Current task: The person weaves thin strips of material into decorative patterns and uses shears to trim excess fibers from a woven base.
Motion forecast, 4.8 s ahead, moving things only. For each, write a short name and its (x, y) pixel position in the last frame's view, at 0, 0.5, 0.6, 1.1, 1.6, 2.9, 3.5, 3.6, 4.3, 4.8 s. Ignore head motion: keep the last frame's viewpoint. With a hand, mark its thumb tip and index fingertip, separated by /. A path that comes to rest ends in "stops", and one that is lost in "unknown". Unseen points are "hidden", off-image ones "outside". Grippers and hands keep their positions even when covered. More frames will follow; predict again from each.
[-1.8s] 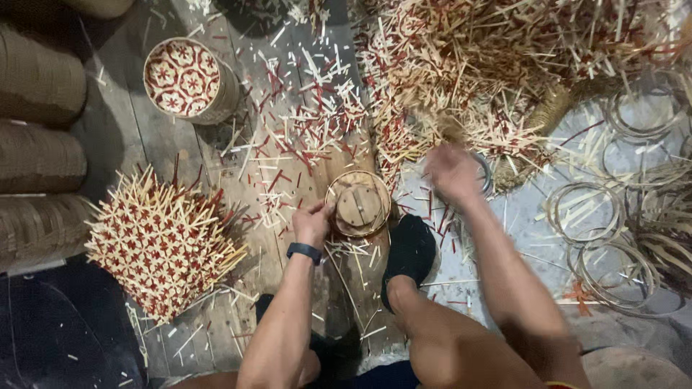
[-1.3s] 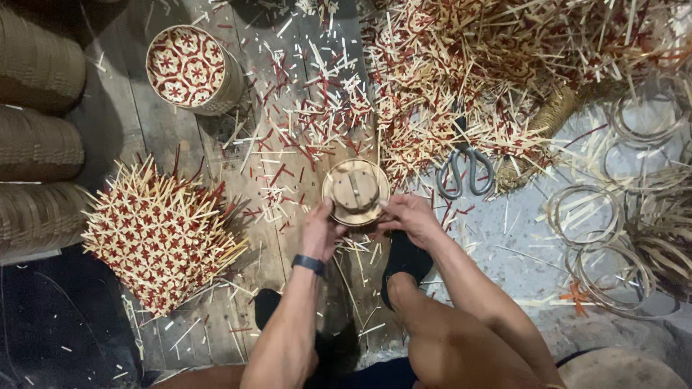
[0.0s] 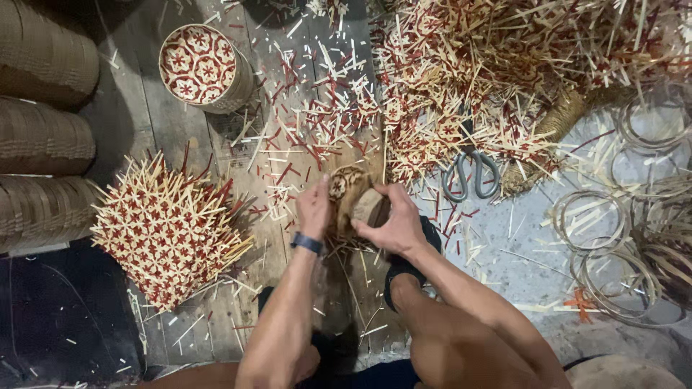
round wooden mold with handle: (368, 209) (399, 213) (400, 217) (402, 214) (404, 212) (363, 182) (363, 182) (363, 182) hidden hidden
round red-patterned woven lid: (345, 188) (325, 200) (324, 196) (328, 151) (194, 45) (210, 51) stops
red and cream woven sheet: (168, 234) (168, 234) (168, 234) (168, 234) (168, 234) (156, 232) (148, 246) (122, 242) (379, 189) (368, 195)
left hand: (328, 178)/(332, 179) (292, 176)/(292, 178) (291, 176)/(287, 172) (327, 194)/(336, 175) (213, 92)/(223, 74) (227, 252)/(174, 214) (192, 244)/(185, 235) (167, 243)/(158, 233) (355, 234)/(352, 227) (334, 204)/(324, 198)
right hand: (356, 223)/(378, 191) (400, 220)/(411, 200) (402, 224)/(411, 204) (409, 223)/(415, 203) (416, 222)/(419, 204) (391, 199)/(390, 206) (387, 204)/(387, 211) (388, 205)/(388, 212) (403, 195)/(406, 190) (398, 198)/(404, 192)

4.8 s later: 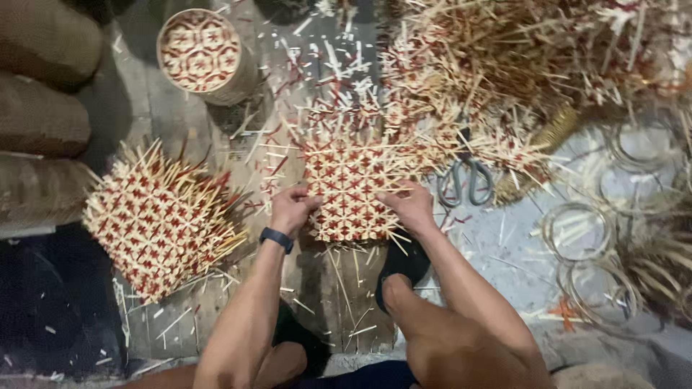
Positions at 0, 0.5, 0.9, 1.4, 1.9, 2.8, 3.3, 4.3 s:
red and cream woven sheet: (351, 192) (360, 190) stops
thin bamboo ring: (576, 231) (576, 231) (596, 237) (554, 280) (411, 384) (309, 237) (333, 251) (355, 189)
left hand: (318, 200)/(309, 194) (313, 197)/(296, 183) (291, 189)/(272, 175) (515, 249)/(524, 219) (343, 267)/(355, 280) (226, 176)/(260, 181) (282, 179)/(286, 199) (323, 186)/(320, 180)
right hand: (381, 196)/(387, 191) (545, 210)/(558, 209) (581, 248)/(581, 244) (537, 230)/(528, 224) (386, 299)/(364, 296) (387, 187)/(362, 200) (367, 176)/(377, 210) (387, 178)/(391, 173)

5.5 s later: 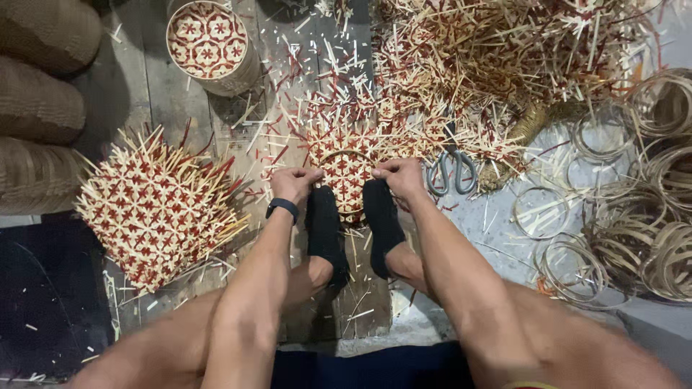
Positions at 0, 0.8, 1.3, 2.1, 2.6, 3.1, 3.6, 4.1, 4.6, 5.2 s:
red and cream woven sheet: (347, 176) (360, 153) (358, 154) (350, 156) (391, 186) (403, 138) (395, 148) (389, 149) stops
metal shears: (450, 164) (450, 164) (450, 164) (450, 164) (450, 164) (464, 172) (430, 215) (413, 178) (405, 170) (408, 172)
left hand: (321, 172)/(314, 174) (348, 138)/(338, 144) (344, 140)/(338, 144) (323, 157)/(318, 150) (353, 209)/(360, 197) (372, 192)/(368, 151) (379, 190)/(365, 155) (381, 190)/(365, 161) (370, 199)/(369, 166) (375, 191)/(354, 156)
right hand: (374, 171)/(378, 167) (353, 198)/(354, 208) (368, 151)/(374, 160) (389, 98)/(391, 121) (464, 182)/(468, 180) (465, 177)/(457, 178) (426, 229)/(439, 212) (417, 188)/(438, 176) (428, 179)/(434, 168) (425, 181)/(437, 171)

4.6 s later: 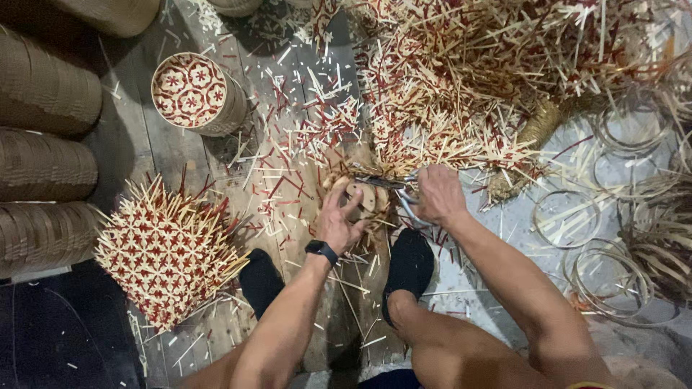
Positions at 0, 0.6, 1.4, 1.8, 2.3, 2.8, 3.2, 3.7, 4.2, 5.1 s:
round wooden mold with handle: (360, 199) (352, 202) (351, 203) (349, 204) (349, 205) (347, 206) (346, 206) (348, 210) (362, 214) (356, 205)
red and cream woven sheet: (357, 194) (352, 196) (351, 201) (349, 202) (349, 204) (347, 205) (346, 205) (348, 210) (362, 215) (357, 208)
metal shears: (400, 188) (405, 189) (399, 187) (390, 186) (391, 184) (385, 186) (382, 186) (458, 172) stops
left hand: (366, 223)/(360, 190) (369, 215)/(344, 182) (361, 228)/(358, 191) (356, 227)/(355, 190) (350, 232)/(358, 199) (360, 218)/(346, 192) (359, 220)/(345, 193) (338, 195)/(317, 183) (356, 184)/(351, 180) (336, 223)/(340, 217)
right hand: (426, 196)/(431, 183) (423, 197)/(435, 185) (424, 194)/(433, 189) (417, 192)/(425, 184) (420, 187)/(427, 182) (402, 189)/(412, 183) (408, 198)/(416, 184) (447, 184)/(478, 179) (380, 197)/(384, 198) (381, 216)/(381, 221)

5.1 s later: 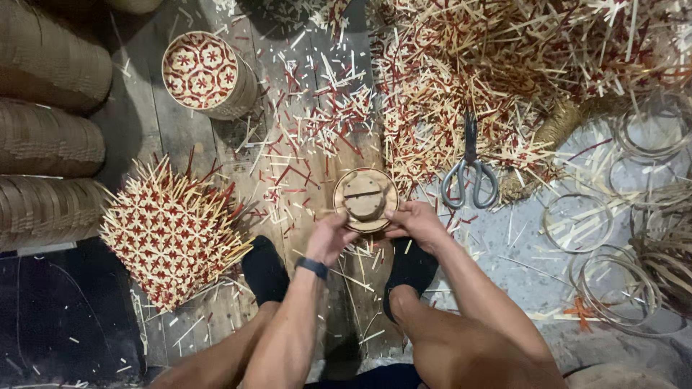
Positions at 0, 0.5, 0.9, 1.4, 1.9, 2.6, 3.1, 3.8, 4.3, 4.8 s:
round wooden mold with handle: (364, 198) (367, 201) (369, 207) (370, 209) (412, 198) (403, 208) (400, 205) (357, 196) (347, 189) (347, 189)
red and cream woven sheet: (365, 201) (362, 200) (363, 202) (365, 203) (335, 191) (258, 91) (192, 43) (196, 60) stops
red and cream woven sheet: (171, 236) (171, 236) (171, 236) (171, 236) (171, 236) (171, 236) (171, 236) (171, 236) (153, 236) (138, 230)
left hand: (344, 215)/(348, 209) (343, 220)/(342, 211) (349, 190)/(350, 179) (346, 186)/(348, 194) (302, 198)/(301, 186) (259, 138)/(271, 127) (210, 82)/(221, 73) (336, 189)/(336, 181) (213, 250)/(172, 225) (189, 238)/(187, 234)
right hand: (390, 210)/(390, 216) (378, 216)/(399, 193) (355, 227)/(379, 188) (362, 231)/(380, 188) (407, 207)/(422, 182) (401, 220)/(419, 193) (400, 215)/(418, 188) (389, 180)/(377, 184) (379, 215)/(379, 215) (380, 215)/(380, 214)

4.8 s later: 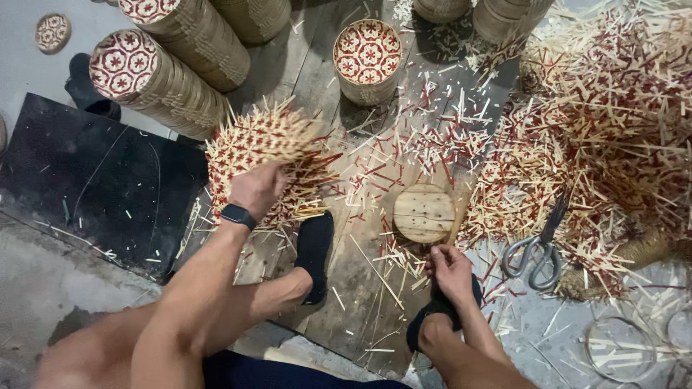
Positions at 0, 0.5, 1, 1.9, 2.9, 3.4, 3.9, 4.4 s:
red and cream woven sheet: (263, 151) (266, 164) (263, 165) (442, 225) (422, 227) (500, 277) stops
thin bamboo ring: (620, 348) (620, 348) (620, 348) (620, 348) (649, 379) (662, 346) outside outside
left hand: (283, 181)/(280, 177) (296, 207)/(286, 178) (298, 195)/(278, 168) (411, 269)/(423, 253) (387, 227)/(373, 203) (498, 241)/(499, 228) (496, 255)/(498, 268) (452, 216)/(442, 267)
right hand: (434, 250)/(432, 250) (436, 249)/(433, 249) (434, 248)/(431, 248) (454, 241)/(453, 240) (578, 362)/(601, 370) (606, 357)/(595, 352) (506, 276)/(511, 264) (437, 282)/(458, 277)

